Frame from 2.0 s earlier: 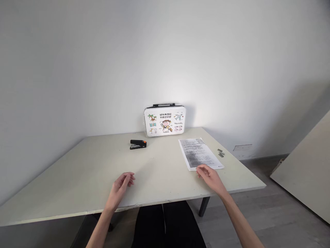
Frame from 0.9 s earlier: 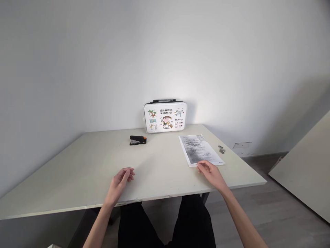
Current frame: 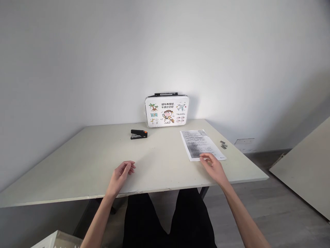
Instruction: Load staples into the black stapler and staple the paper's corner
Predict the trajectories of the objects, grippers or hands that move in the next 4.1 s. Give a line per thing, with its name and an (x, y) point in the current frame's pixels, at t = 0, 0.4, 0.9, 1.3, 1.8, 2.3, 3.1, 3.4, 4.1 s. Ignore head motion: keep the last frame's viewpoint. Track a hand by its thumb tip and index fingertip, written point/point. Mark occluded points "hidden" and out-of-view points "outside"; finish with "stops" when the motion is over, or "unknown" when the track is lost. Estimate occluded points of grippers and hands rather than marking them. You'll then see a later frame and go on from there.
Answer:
right hand: (201, 157)/(201, 156) (200, 159)/(200, 155) (199, 161)/(198, 155) (199, 161)/(197, 155) (197, 161)/(196, 153) (193, 161)/(197, 151) stops

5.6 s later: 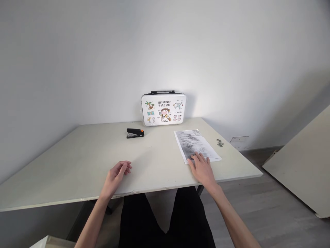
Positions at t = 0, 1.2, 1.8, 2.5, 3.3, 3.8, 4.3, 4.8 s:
printed paper sheets: (196, 145) (154, 158) (140, 164) (135, 163) stops
bunch of metal staple strips: (220, 143) (220, 143) (220, 143) (220, 142) (198, 136) (173, 135) (147, 135) (146, 136)
left hand: (128, 163)/(131, 165) (134, 168)/(135, 165) (129, 172)/(129, 162) (124, 172)/(123, 162) (124, 171)/(124, 162) (124, 175)/(125, 165) stops
right hand: (189, 161)/(191, 158) (144, 178)/(147, 173) (175, 178)/(170, 173) (215, 148)/(222, 141) (196, 137)/(197, 134) (154, 136)/(152, 135) (149, 128)/(146, 132) (148, 128)/(145, 132)

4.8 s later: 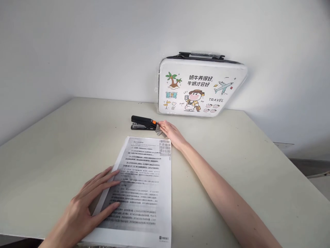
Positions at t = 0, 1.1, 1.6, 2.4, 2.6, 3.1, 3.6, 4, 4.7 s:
left hand: (116, 203)/(119, 180) (115, 200)/(114, 175) (107, 194)/(111, 174) (106, 196)/(114, 176) (108, 196)/(116, 179) (109, 195)/(118, 176) (111, 194)/(119, 175) (108, 194)/(116, 173) (101, 192)/(113, 173)
right hand: (164, 119)/(157, 124) (213, 182)/(202, 171) (238, 224)/(223, 206) (246, 226)/(226, 211) (247, 229)/(227, 213) (245, 228)/(226, 212) (244, 226)/(224, 209) stops

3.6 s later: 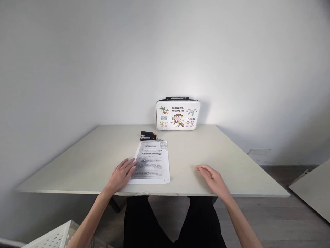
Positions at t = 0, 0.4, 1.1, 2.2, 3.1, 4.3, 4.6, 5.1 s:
black stapler: (148, 136) (148, 136) (148, 136) (148, 136) (150, 134) (195, 166) stops
left hand: (135, 168)/(137, 162) (134, 167)/(136, 160) (129, 167)/(134, 161) (129, 167)/(134, 160) (153, 133)/(151, 132) (184, 174)/(184, 158) (181, 172)/(183, 163) (181, 168)/(180, 166)
right hand: (200, 168)/(196, 170) (200, 168)/(196, 170) (200, 169)/(197, 170) (201, 168)/(197, 170) (201, 165)/(196, 168) (209, 160)/(203, 160) (209, 160)/(203, 160) (197, 168)/(198, 160)

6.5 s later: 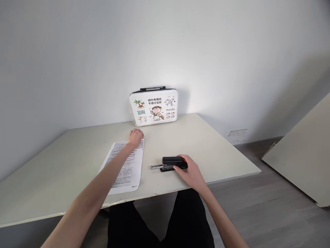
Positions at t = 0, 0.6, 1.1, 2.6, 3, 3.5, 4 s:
printed paper sheets: (124, 165) (124, 165) (124, 165) (124, 165) (124, 165) (120, 170) (123, 189)
single metal staple strip: (142, 137) (150, 162) (155, 167) hidden hidden hidden hidden
left hand: (144, 135)/(144, 138) (151, 164)/(155, 161) (156, 168)/(157, 167) (165, 173)/(163, 172) (166, 173)/(161, 172) (129, 186)/(132, 168) (119, 222)/(133, 201)

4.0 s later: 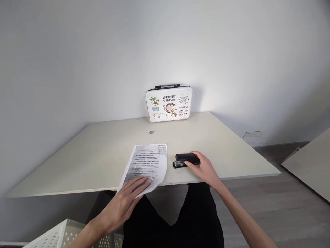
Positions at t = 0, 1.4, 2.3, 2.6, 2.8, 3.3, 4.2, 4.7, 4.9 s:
printed paper sheets: (146, 169) (153, 181) stops
left hand: (140, 197)/(151, 182) (173, 180)/(179, 169) stops
right hand: (187, 161)/(189, 156) (186, 158)/(188, 154) (168, 145)/(171, 154) (167, 145)/(172, 154) (167, 146)/(172, 154) (167, 146)/(171, 154) (168, 146)/(171, 154) (169, 149)/(171, 155) (168, 149)/(172, 156)

